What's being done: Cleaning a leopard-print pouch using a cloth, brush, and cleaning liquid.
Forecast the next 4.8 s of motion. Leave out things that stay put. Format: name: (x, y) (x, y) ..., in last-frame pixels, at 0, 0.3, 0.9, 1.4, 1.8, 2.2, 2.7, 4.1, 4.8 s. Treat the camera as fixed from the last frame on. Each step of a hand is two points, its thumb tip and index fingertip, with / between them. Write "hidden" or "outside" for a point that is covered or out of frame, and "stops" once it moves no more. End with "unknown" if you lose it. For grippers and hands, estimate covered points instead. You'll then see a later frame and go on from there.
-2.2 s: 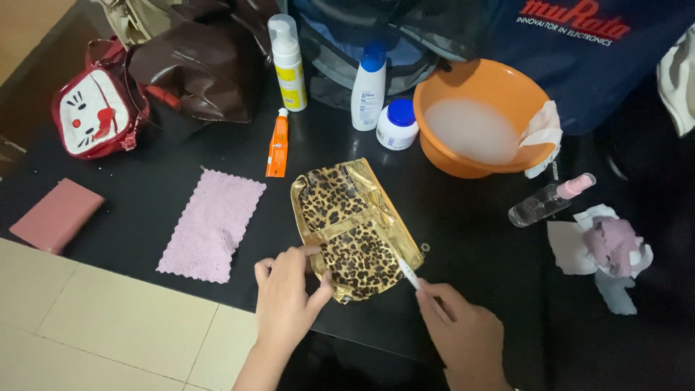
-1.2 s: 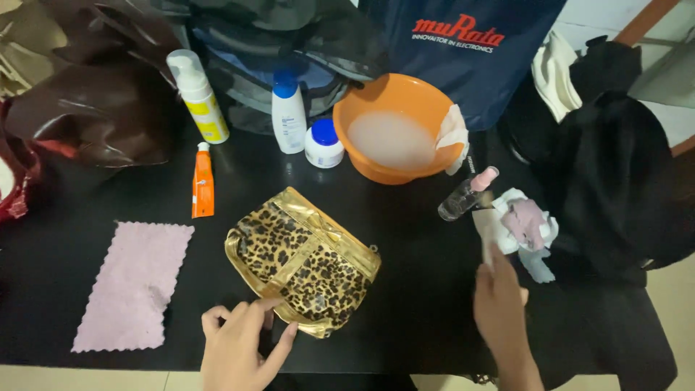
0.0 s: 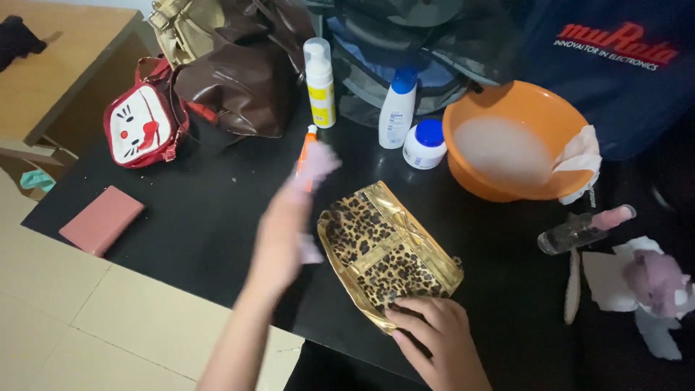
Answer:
leopard-print pouch with gold trim: (388, 255) (406, 265) (358, 221) (385, 246) (388, 264) (389, 261) (394, 267) (398, 271) (398, 271)
pink scalloped cloth: (313, 174) (379, 221) (403, 245) (427, 308) (265, 191) (193, 188) stops
white foam pump bottle with yellow label: (320, 91) (320, 91) (320, 91) (320, 91) (320, 91) (320, 91) (320, 91) (370, 354) (479, 283)
clear plastic bottle cap: (316, 51) (316, 51) (316, 51) (316, 51) (316, 51) (316, 51) (316, 51) hidden (259, 256)
left hand: (297, 202)/(303, 181) (401, 264)/(390, 223) (425, 273)/(413, 230) (434, 322)/(442, 325) (268, 212)/(263, 209) (241, 212)/(213, 189) (376, 167)/(340, 107) (176, 339)/(168, 319) (283, 259)/(256, 246)
right hand: (394, 334)/(385, 314) (394, 330)/(392, 314) (401, 320)/(446, 271) (406, 333)/(442, 304) (388, 353)/(398, 323) (402, 343)/(398, 329) (414, 341)/(408, 333) (382, 337)/(360, 343) (474, 307)/(465, 252)

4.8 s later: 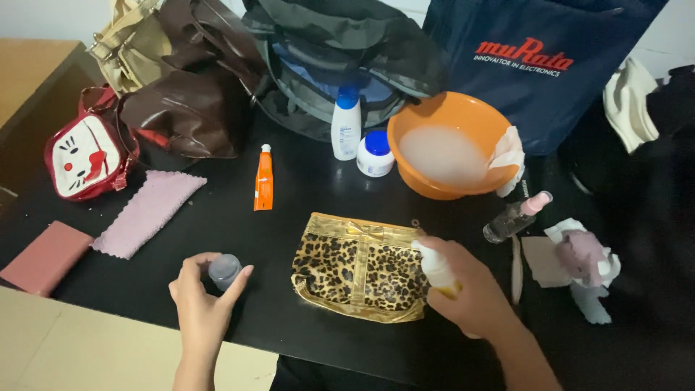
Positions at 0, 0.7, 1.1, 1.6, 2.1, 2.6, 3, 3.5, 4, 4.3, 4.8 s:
white-handled toothbrush: (517, 265) (517, 265) (517, 265) (517, 265) (517, 265) (517, 265) (517, 265) (517, 265) (517, 265) (517, 265) (544, 303)
white foam pump bottle with yellow label: (440, 273) (422, 274) (419, 271) (405, 265) (356, 251) (328, 333) (347, 338) (382, 359) (286, 138) (299, 124) (299, 131)
clear plastic bottle cap: (225, 270) (227, 275) (227, 276) (226, 276) (218, 278) (290, 293) (324, 313) (384, 349) (279, 107) (292, 95) (294, 97)
left hand: (250, 271)/(221, 261) (251, 275)/(226, 269) (251, 276)/(227, 269) (251, 274)/(227, 268) (245, 275)/(219, 266) (319, 307)/(309, 268) (348, 328)/(342, 280) (381, 381)/(375, 324) (309, 159)/(290, 136) (321, 152)/(296, 116) (348, 286)/(355, 272)
right hand: (432, 292)/(420, 243) (411, 286)/(406, 263) (409, 283)/(400, 252) (395, 286)/(378, 238) (355, 268)/(335, 237) (315, 348)/(340, 260) (330, 338)/(329, 291) (362, 330)/(387, 297) (534, 285)/(552, 269) (511, 279)/(530, 264) (571, 321)/(559, 324)

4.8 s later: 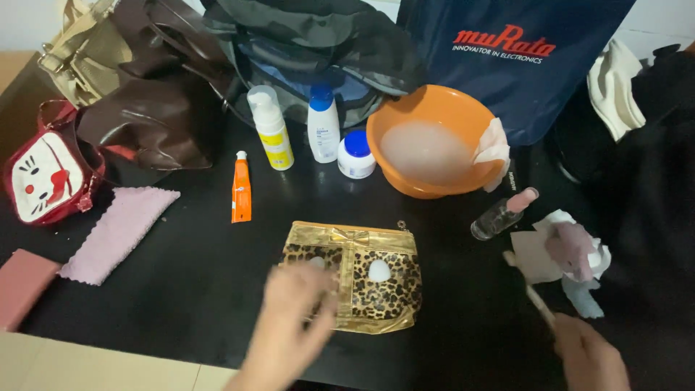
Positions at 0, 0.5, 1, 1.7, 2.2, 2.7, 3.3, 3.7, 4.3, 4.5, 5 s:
leopard-print pouch with gold trim: (353, 276) (344, 261) (336, 253) (333, 259) stops
white-handled toothbrush: (535, 298) (434, 293) (409, 288) (391, 305) (385, 283) (364, 315) (393, 303) (402, 322) (416, 313) (402, 329) (417, 296)
left hand: (329, 301)/(336, 286) (327, 312)/(334, 307) (306, 293)/(310, 285) (293, 289)/(290, 271) (296, 295)/(288, 296) (292, 293)/(288, 296) stops
right hand: (563, 316)/(551, 319) (457, 320)/(442, 298) (423, 307)/(417, 296) (412, 322)/(407, 317) (400, 306)/(399, 296) (391, 337)/(379, 319) (415, 330)/(408, 314) (432, 346)/(419, 331) (446, 341)/(433, 331) (434, 353)/(419, 345) (437, 326)/(430, 306)

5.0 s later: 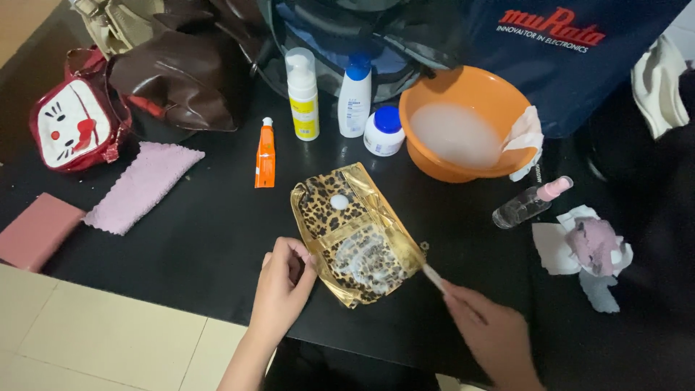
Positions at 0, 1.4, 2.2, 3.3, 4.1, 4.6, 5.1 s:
leopard-print pouch with gold trim: (355, 235) (355, 235) (355, 236) (356, 238) (359, 237) (364, 234) (370, 230)
white-handled toothbrush: (432, 276) (428, 305) (372, 283) (398, 299) (400, 330) (401, 298) (445, 278)
left hand: (312, 259)/(309, 265) (310, 261)/(308, 264) (312, 258)/(305, 265) (311, 263)/(307, 268) (313, 262)/(306, 267) (320, 265)/(314, 265) (341, 269)/(335, 278)
right hand: (451, 306)/(444, 286) (453, 338)/(446, 317) (394, 304)/(385, 291) (430, 309)/(413, 298) (427, 348)/(413, 332) (435, 326)/(421, 305) (474, 307)/(464, 290)

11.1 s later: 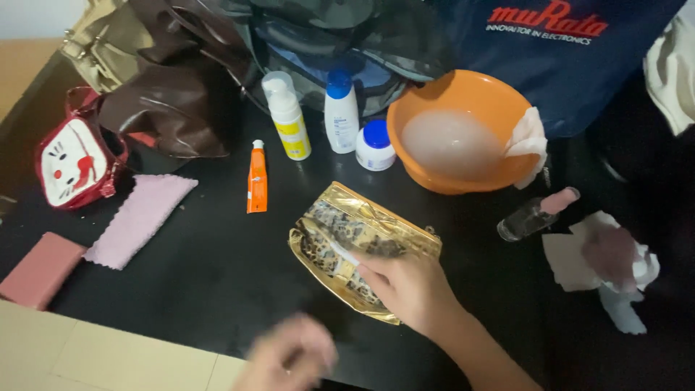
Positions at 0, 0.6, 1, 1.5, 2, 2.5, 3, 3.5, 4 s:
leopard-print pouch with gold trim: (361, 244) (364, 248) (361, 255) (361, 257) (360, 255) (359, 252) (356, 257) (362, 253) (380, 240)
white-handled toothbrush: (340, 250) (315, 266) (316, 286) (328, 305) (327, 295) (356, 294) (378, 250) (381, 259) (354, 264)
left hand: (325, 350)/(328, 358) (288, 257)/(291, 262) (282, 260)/(292, 258) (282, 261)/(292, 258) (281, 262)/(291, 261) (281, 261)/(291, 264) (282, 262)/(289, 265) (294, 265)/(298, 274) (360, 341)/(355, 309)
right hand: (364, 271)/(352, 250) (331, 298)/(327, 277) (330, 328)/(331, 298) (347, 346)/(338, 312) (349, 326)/(337, 310) (381, 319)/(370, 297) (395, 268)/(390, 248) (398, 284)/(399, 285) (378, 295)/(369, 275)

